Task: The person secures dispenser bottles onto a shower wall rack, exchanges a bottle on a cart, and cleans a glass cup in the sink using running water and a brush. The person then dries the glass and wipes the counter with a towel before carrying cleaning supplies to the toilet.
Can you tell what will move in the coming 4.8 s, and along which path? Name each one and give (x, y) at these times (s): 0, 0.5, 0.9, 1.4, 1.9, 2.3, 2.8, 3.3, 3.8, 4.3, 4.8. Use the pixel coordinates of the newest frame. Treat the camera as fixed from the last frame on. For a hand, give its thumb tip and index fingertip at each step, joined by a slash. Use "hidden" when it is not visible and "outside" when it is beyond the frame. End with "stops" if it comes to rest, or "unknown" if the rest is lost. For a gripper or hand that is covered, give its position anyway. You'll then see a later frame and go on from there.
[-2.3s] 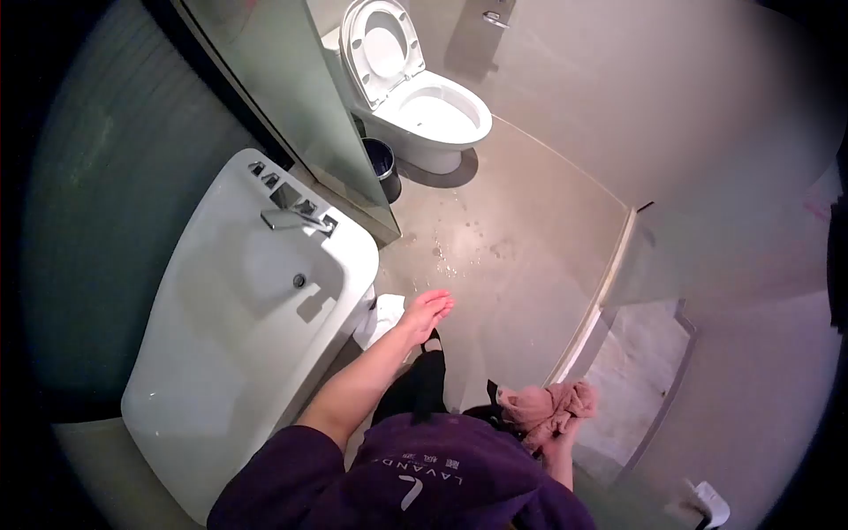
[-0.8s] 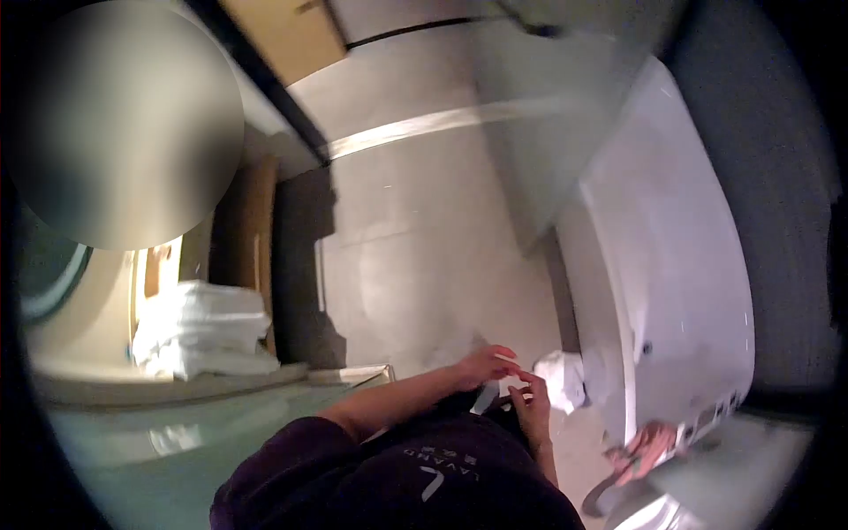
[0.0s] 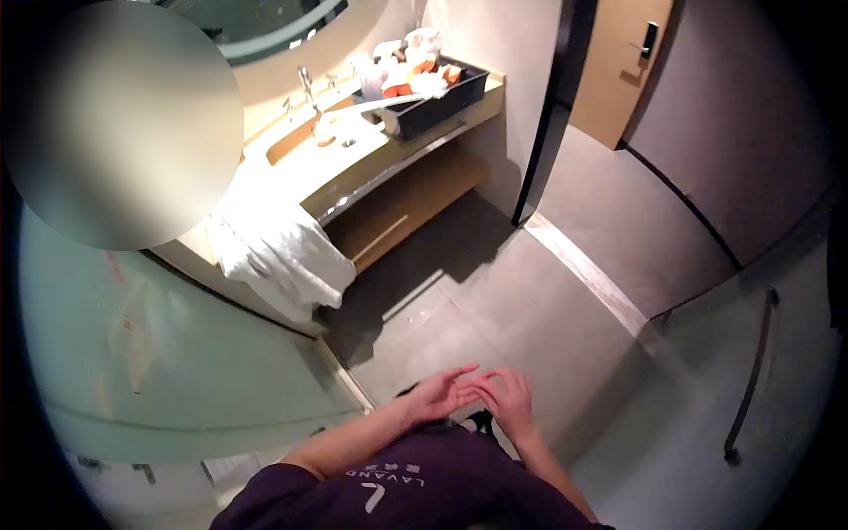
black caddy with cleaning supplies: (424, 97) (424, 97) (424, 97) (423, 96) (438, 111) (436, 127) stops
white long-handled brush: (404, 97) (404, 97) (404, 97) (407, 115) (412, 137) (400, 156) stops
white dental kit packet: hidden hidden hidden (439, 41) (439, 41) (422, 62) (429, 76) (426, 74) (428, 78) (420, 65) (421, 62)
left hand: (464, 368)/(480, 368) (442, 213)/(448, 214) (379, 148)/(385, 148) (398, 117)/(378, 121) (393, 126)/(377, 127) (379, 136)/(371, 139) (380, 135)/(368, 141) (379, 129)/(371, 135) (379, 131)/(370, 138) stops
right hand: (480, 392)/(480, 383) (501, 199)/(501, 196) (489, 66)/(488, 63) (463, 60)/(461, 54) (489, 67)/(489, 70) (437, 58)/(431, 56) (429, 61)/(427, 60) (431, 69)/(429, 63) stops

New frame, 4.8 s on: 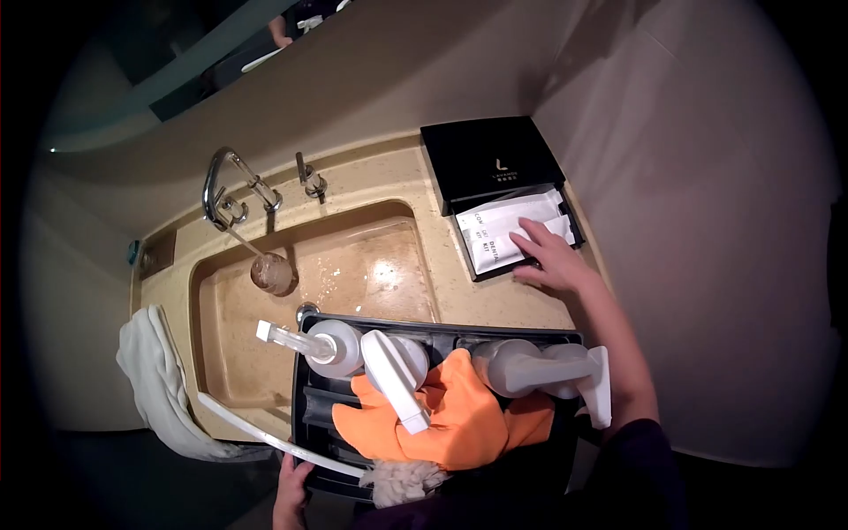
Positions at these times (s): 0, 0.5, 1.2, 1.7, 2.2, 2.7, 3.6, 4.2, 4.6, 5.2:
black caddy with cleaning supplies: (436, 413) (436, 404) (501, 317) (514, 324) (509, 316) stops
white long-handled brush: (338, 466) (339, 461) (410, 338) (430, 317) (462, 342) (483, 410) (399, 397) (251, 336) (331, 288) (378, 254)
clear glass cup: (273, 274) (273, 274) (273, 274) (273, 274) (273, 274) (273, 274) (273, 274) (273, 272) (250, 265) (252, 270)
black amenity box drawer: (514, 238) (487, 203) hidden hidden hidden hidden hidden hidden hidden hidden
left hand: (310, 464)/(300, 438) (311, 461)/(298, 434) (368, 325)/(365, 286) (394, 277)/(401, 251) (467, 294)/(461, 282) (241, 302)/(238, 294) (216, 201)/(221, 190) (261, 292)/(262, 275) (242, 281)/(241, 274) (242, 289)/(239, 281)
right hand: (520, 266)/(514, 235) (513, 190)/(523, 153) (599, 412)/(604, 384) (580, 448)/(591, 424) (544, 459)/(544, 431) (502, 436)/(504, 394) (402, 489)/(425, 458) (265, 374)/(256, 352) (339, 330)/(340, 308) (360, 280)/(378, 267)

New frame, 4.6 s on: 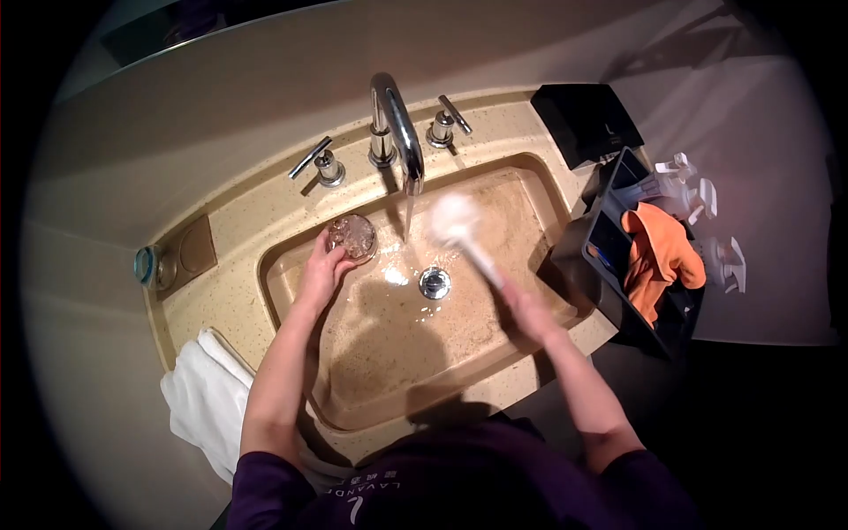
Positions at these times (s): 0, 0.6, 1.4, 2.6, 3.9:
white long-handled brush: (474, 248) (517, 208) (507, 321) (473, 366) (339, 347)
clear glass cup: (351, 238) (352, 244) (386, 233) (406, 231) (320, 402)
left hand: (355, 261)/(346, 253) (353, 271)/(344, 262) (383, 257)/(376, 246) (407, 261)/(396, 256) (305, 423)/(318, 409)
right hand: (505, 291)/(499, 268) (511, 236)/(519, 221) (542, 358)/(536, 325) (527, 394)/(511, 365) (386, 362)/(361, 347)

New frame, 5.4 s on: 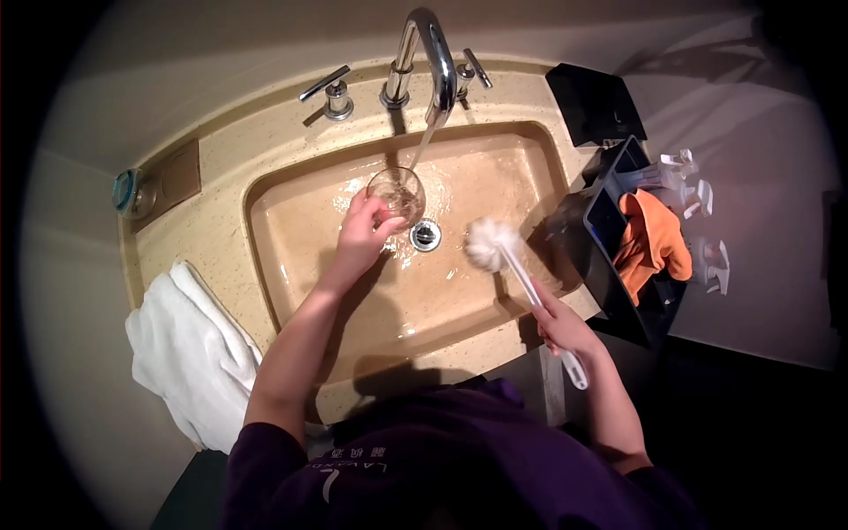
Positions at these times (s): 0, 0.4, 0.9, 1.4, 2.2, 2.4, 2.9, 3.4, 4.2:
white long-handled brush: (515, 269) (519, 184) (524, 251) (344, 247) (381, 309) (425, 275) (455, 307) (539, 315) (639, 292)
clear glass cup: (395, 197) (418, 176) (421, 187) stops
large white towel: (192, 355) (192, 355) (192, 355) (196, 389) (199, 378) (219, 366) (210, 395) (208, 381) (235, 393)
left hand: (396, 219)/(382, 220) (421, 203)/(410, 193) (397, 226)/(390, 194) (201, 315)/(170, 297) (200, 294)/(179, 272) (251, 277)/(240, 257) (202, 347)/(184, 337) (217, 332)/(188, 319) (406, 388)/(381, 380)
right hand: (537, 311)/(534, 277) (512, 226)/(523, 201) (533, 304)/(537, 274) (412, 318)/(388, 277) (446, 367)/(425, 333) (469, 350)/(461, 307) (496, 365)/(492, 329) (554, 379)/(558, 347) (667, 322)/(672, 300)

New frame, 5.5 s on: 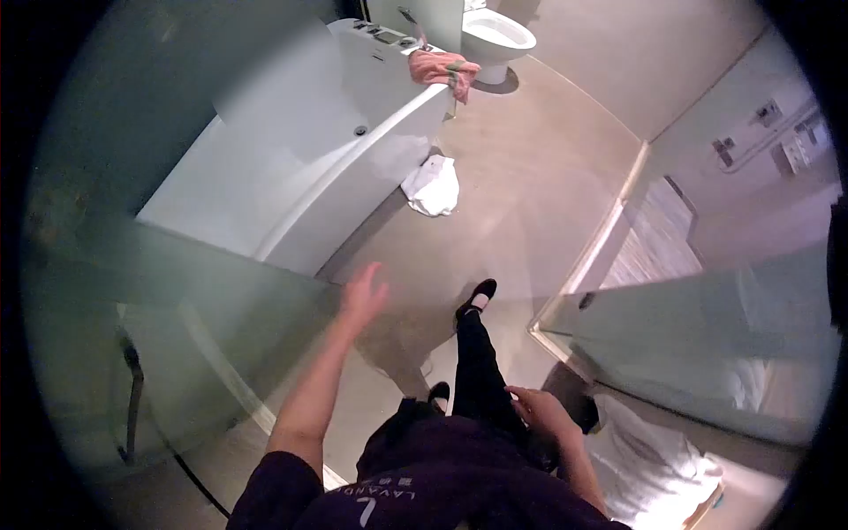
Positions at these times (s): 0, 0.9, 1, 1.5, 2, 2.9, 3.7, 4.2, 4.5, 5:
small white towel: (432, 185) (432, 185) (434, 186) (438, 171) (508, 346) outside outside outside stops
left hand: (386, 287)/(379, 265) (379, 146)/(375, 128) (379, 145)/(375, 128) (385, 143)/(379, 125) (485, 365)/(504, 364) outside outside stops
right hand: (515, 401)/(508, 386) (448, 197)/(451, 202) (442, 197)/(445, 203) (448, 186)/(447, 184) (512, 394)/(521, 384) outside outside outside stops

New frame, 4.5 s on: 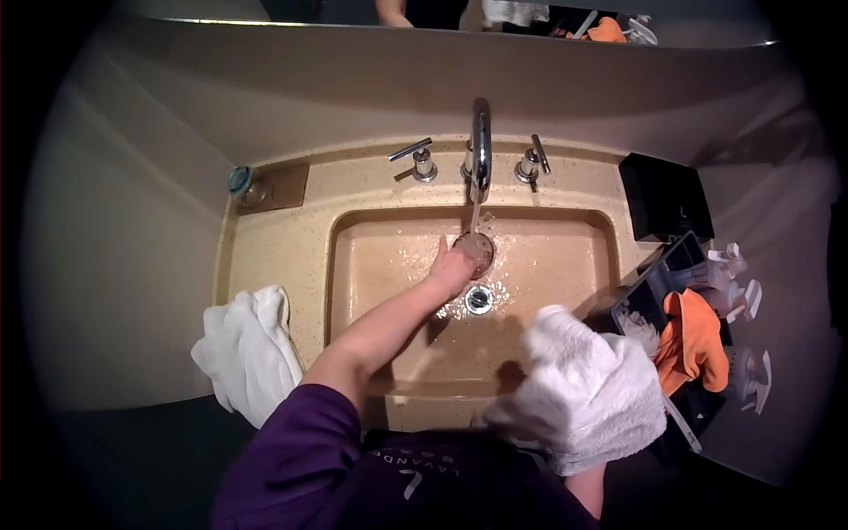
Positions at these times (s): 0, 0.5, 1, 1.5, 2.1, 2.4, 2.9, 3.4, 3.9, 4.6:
small white towel: (583, 391) (581, 386) (572, 394) (553, 402) (565, 400) (567, 397) (565, 391) (561, 388) (563, 379) (574, 387)
left hand: (475, 272)/(477, 260) (476, 270)/(477, 252) (483, 277)/(482, 257) (483, 279)/(483, 258) (464, 269)/(468, 255) (473, 264)/(477, 250) (474, 280)/(475, 262) (474, 275)/(477, 258) (472, 272)/(478, 255) (485, 267)/(458, 229)
right hand: (564, 352)/(575, 338) (566, 352)/(577, 340) (562, 361)/(574, 349) (545, 364)/(558, 353) (547, 371)/(560, 361) (549, 372)/(563, 362) (548, 365)/(562, 357) (550, 360)/(564, 352) (551, 363)/(566, 357) (548, 364)/(564, 360)

